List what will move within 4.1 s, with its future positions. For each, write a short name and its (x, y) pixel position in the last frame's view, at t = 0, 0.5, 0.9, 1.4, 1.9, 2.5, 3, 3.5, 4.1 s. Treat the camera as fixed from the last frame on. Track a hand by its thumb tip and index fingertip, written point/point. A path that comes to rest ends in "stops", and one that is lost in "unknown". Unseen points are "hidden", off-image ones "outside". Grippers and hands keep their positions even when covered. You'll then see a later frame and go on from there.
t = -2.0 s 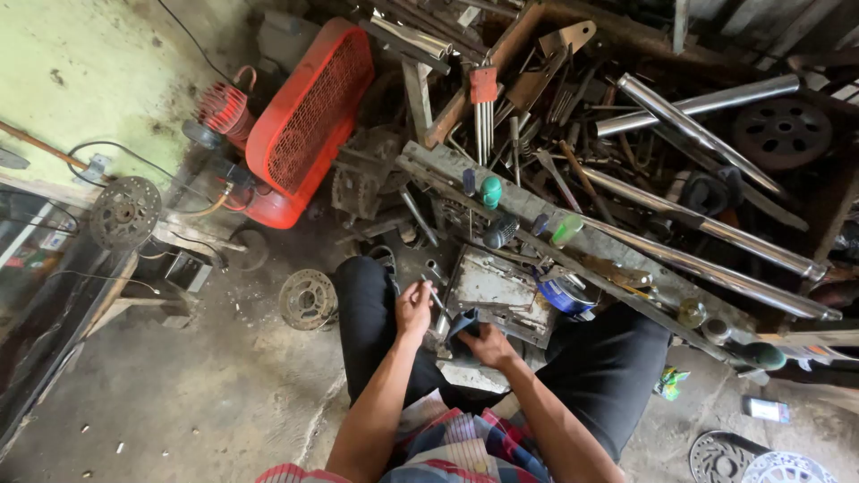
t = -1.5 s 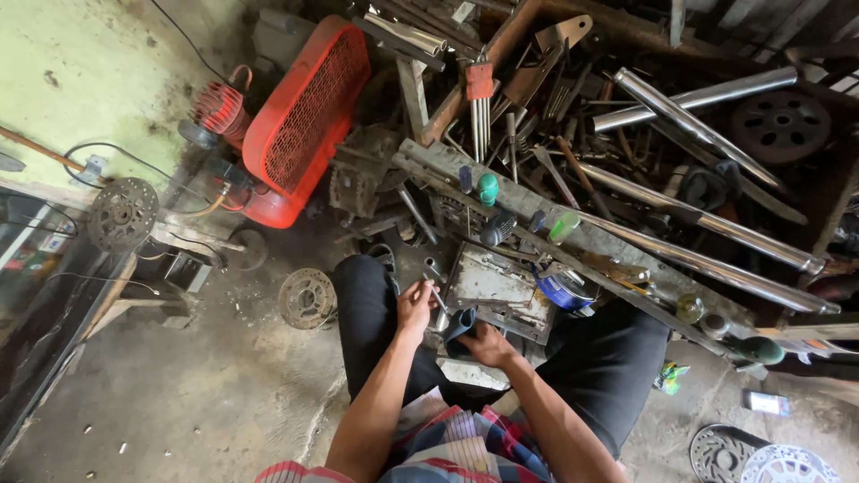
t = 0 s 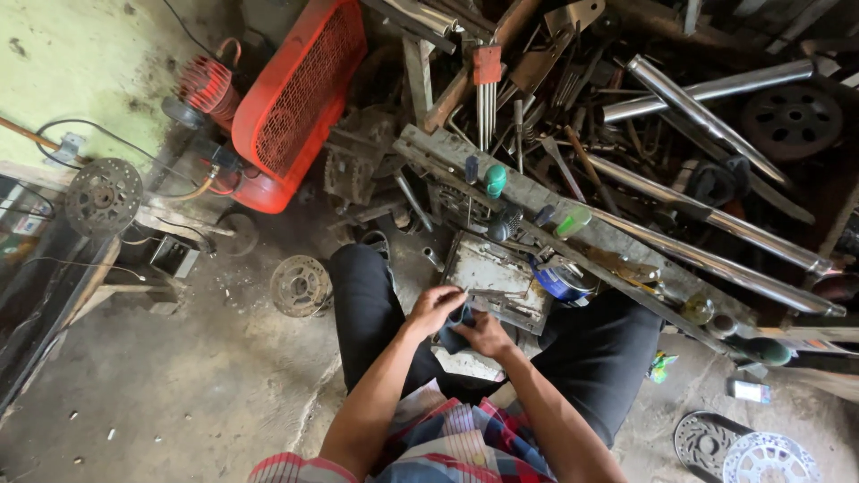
dark blue cloth rag: (455, 331) (477, 308) (486, 300) (484, 300) (484, 303) (501, 296) (492, 328) (478, 300) (432, 286)
thin metal rod: (452, 298) hidden hidden hidden (468, 284) (465, 280) (439, 290) (439, 290) hidden
left hand: (464, 297)/(464, 293) (455, 299)/(462, 297) (466, 297)/(465, 299) (463, 298)/(464, 296) (468, 299)/(468, 298) (452, 280)/(448, 265) (422, 265)/(428, 262) (435, 264)/(437, 251) (437, 263)/(437, 253)
right hand: (455, 327)/(456, 322) (482, 296)/(472, 300) (491, 289)/(482, 291) (485, 291)/(477, 292) (486, 290)/(476, 295) (505, 283)/(494, 282) (499, 312)/(496, 315) (486, 292)/(487, 300) (462, 279)/(438, 271)

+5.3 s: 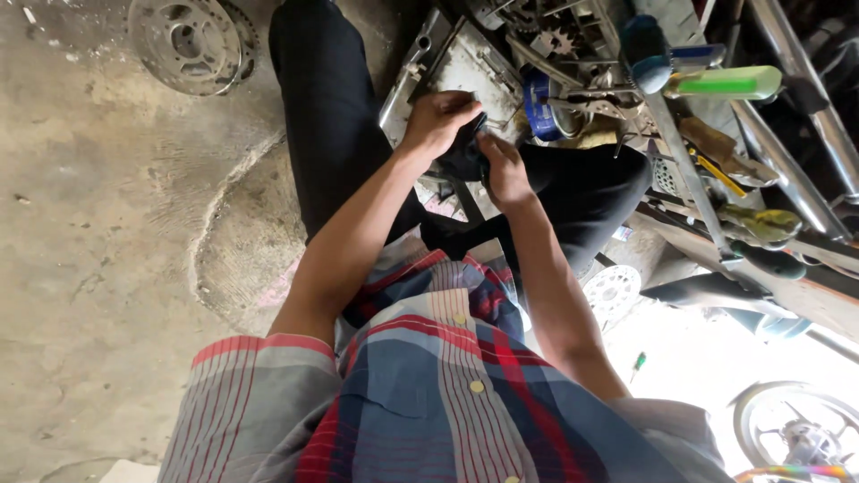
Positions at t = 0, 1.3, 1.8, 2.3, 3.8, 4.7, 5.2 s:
dark blue cloth rag: (464, 149) (514, 127) (505, 135) (493, 146) (487, 164) (479, 175) (480, 176)
thin metal rod: hidden (471, 102) (512, 114) hidden (453, 154) (476, 121) (475, 125)
left hand: (482, 105)/(480, 98) (466, 135)/(458, 136) (487, 156)/(472, 165) (480, 173)/(487, 179) (465, 165)/(466, 157) (485, 133)/(484, 135) (479, 136)/(486, 127)
right hand: (484, 137)/(469, 134) (549, 129)/(518, 111) (523, 135)/(513, 118) (516, 150)/(505, 154) (511, 142)/(489, 139) (489, 154)/(475, 153) (492, 158)/(482, 163)

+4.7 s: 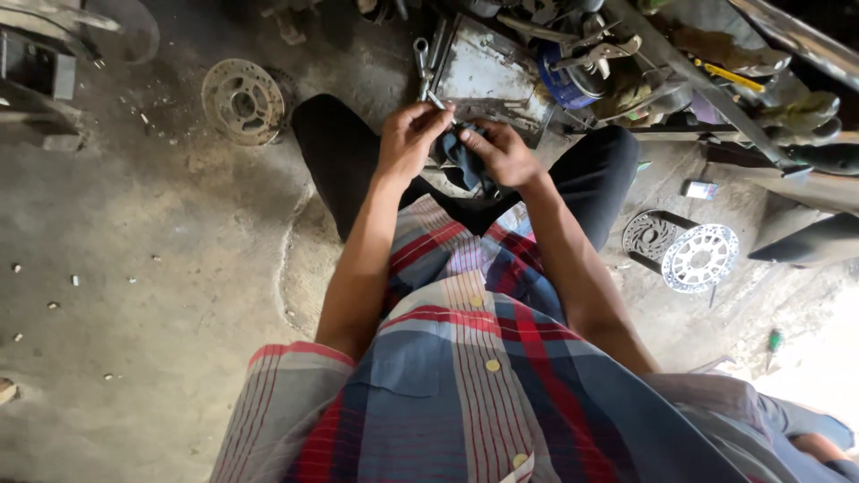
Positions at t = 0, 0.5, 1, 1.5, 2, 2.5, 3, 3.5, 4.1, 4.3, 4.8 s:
dark blue cloth rag: (463, 157) (470, 158) (462, 155) (465, 157) (476, 149) (480, 142) (477, 146) (474, 148) (486, 127) (477, 137) (479, 151)
thin metal rod: (442, 107) (453, 111) (441, 107) (434, 110) (420, 107) (449, 103) (457, 107) (428, 97) (451, 109) (454, 105) (470, 112)
left hand: (452, 116)/(454, 118) (458, 120)/(466, 110) (449, 114)/(447, 111) (433, 103)/(438, 100) (398, 97)/(401, 95) (457, 109)/(458, 101) (463, 112)/(463, 105) (437, 103)/(436, 95) (459, 118)/(455, 112) (466, 117)/(464, 111) (476, 125)/(478, 114)
right hand: (464, 134)/(457, 137) (473, 138)/(471, 145) (463, 141)/(468, 135) (466, 140)/(469, 138) (495, 124)/(481, 131) (508, 130)/(491, 123) (502, 133)/(488, 128) (497, 133)/(483, 134) (515, 128)/(505, 125) (491, 144)/(487, 139) (484, 153)/(485, 148)

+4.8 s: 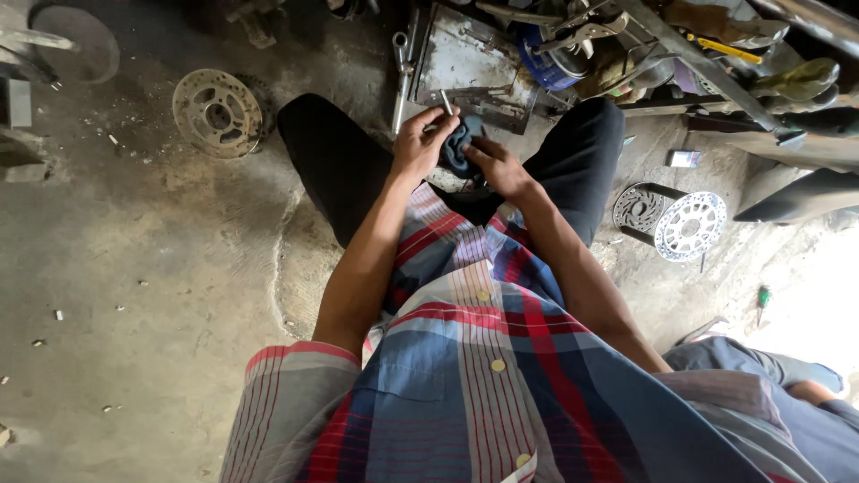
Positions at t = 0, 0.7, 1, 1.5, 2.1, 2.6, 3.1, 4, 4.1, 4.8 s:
dark blue cloth rag: (462, 145) (454, 157) (450, 161) (466, 144) (456, 143) (454, 154) (474, 145) (466, 142) (463, 143) (464, 151)
thin metal rod: (448, 107) (445, 112) (419, 125) (423, 111) (447, 113) (460, 106) (496, 105) (465, 115) (457, 115) (444, 111)
left hand: (456, 120)/(456, 109) (448, 116)/(451, 104) (408, 103)/(406, 101) (409, 96)/(411, 96) (453, 129)/(454, 110) (456, 126)/(448, 108) (457, 132)/(480, 116) (467, 125)/(461, 113) (459, 124)/(455, 114) (453, 115)/(453, 103)
right hand: (467, 147)/(468, 141) (467, 143)/(458, 153) (456, 159)/(460, 163) (482, 130)/(467, 133) (459, 147)/(462, 140) (455, 150)/(450, 139) (481, 129)/(472, 117) (473, 132)/(464, 121) (473, 131)/(461, 121) (469, 139)/(459, 131)

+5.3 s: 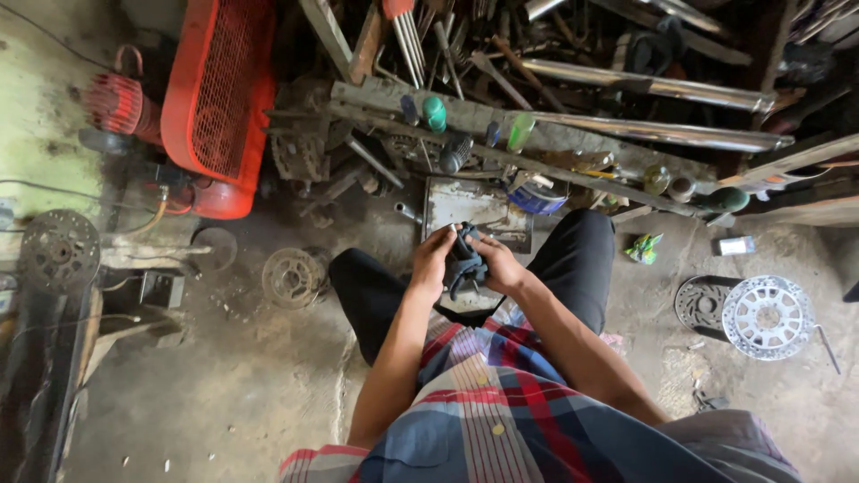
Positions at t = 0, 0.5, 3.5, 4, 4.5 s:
dark blue cloth rag: (464, 262) (468, 273) (526, 257) (543, 253) (539, 246)
thin metal rod: (454, 231) (446, 235) (497, 209) (517, 202) (518, 195)
left hand: (452, 234)/(457, 227) (436, 223)/(438, 222) unknown
right hand: (469, 236)/(456, 234) (470, 251)/(460, 259) (539, 239)/(522, 225) (547, 230)/(532, 232) (541, 225)/(530, 228)

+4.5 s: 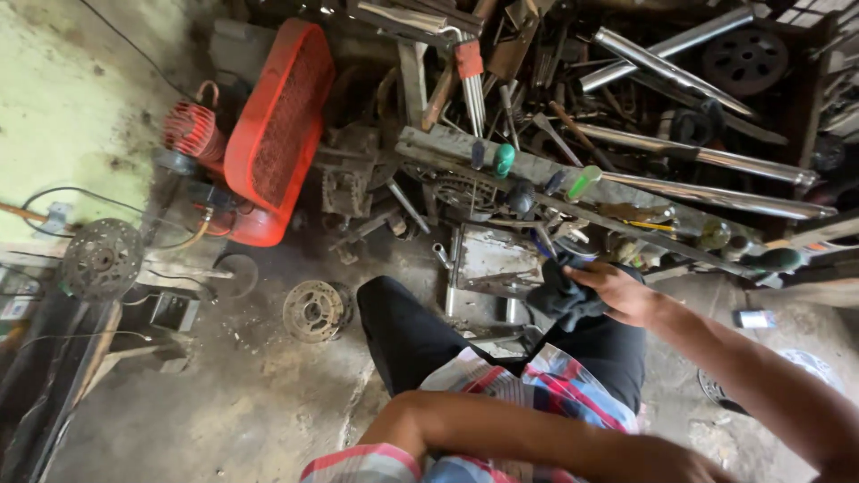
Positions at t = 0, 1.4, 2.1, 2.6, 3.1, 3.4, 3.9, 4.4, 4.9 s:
dark blue cloth rag: (565, 294) (498, 288) (501, 283) (488, 270) (460, 271) (479, 260) (476, 267) (474, 287) (474, 299)
thin metal rod: (546, 243) (476, 247) (481, 249) (478, 283) (475, 315) (462, 289) (454, 288) (473, 258) (466, 247)
left hand: outside (469, 224)/(469, 220) (480, 244)/(484, 242) (486, 300)/(487, 312) (466, 295)/(472, 306) (455, 303)/(455, 306) (444, 299)/(444, 300) (464, 267)/(459, 256) (467, 260)/(470, 249)
right hand: (569, 273)/(557, 275) (498, 272)/(492, 287) (505, 272)/(493, 275) (505, 244)/(475, 256) (467, 240)/(461, 249) (470, 253)/(478, 252) (479, 268)/(484, 244) (482, 262)/(472, 256) (483, 261)/(452, 272)

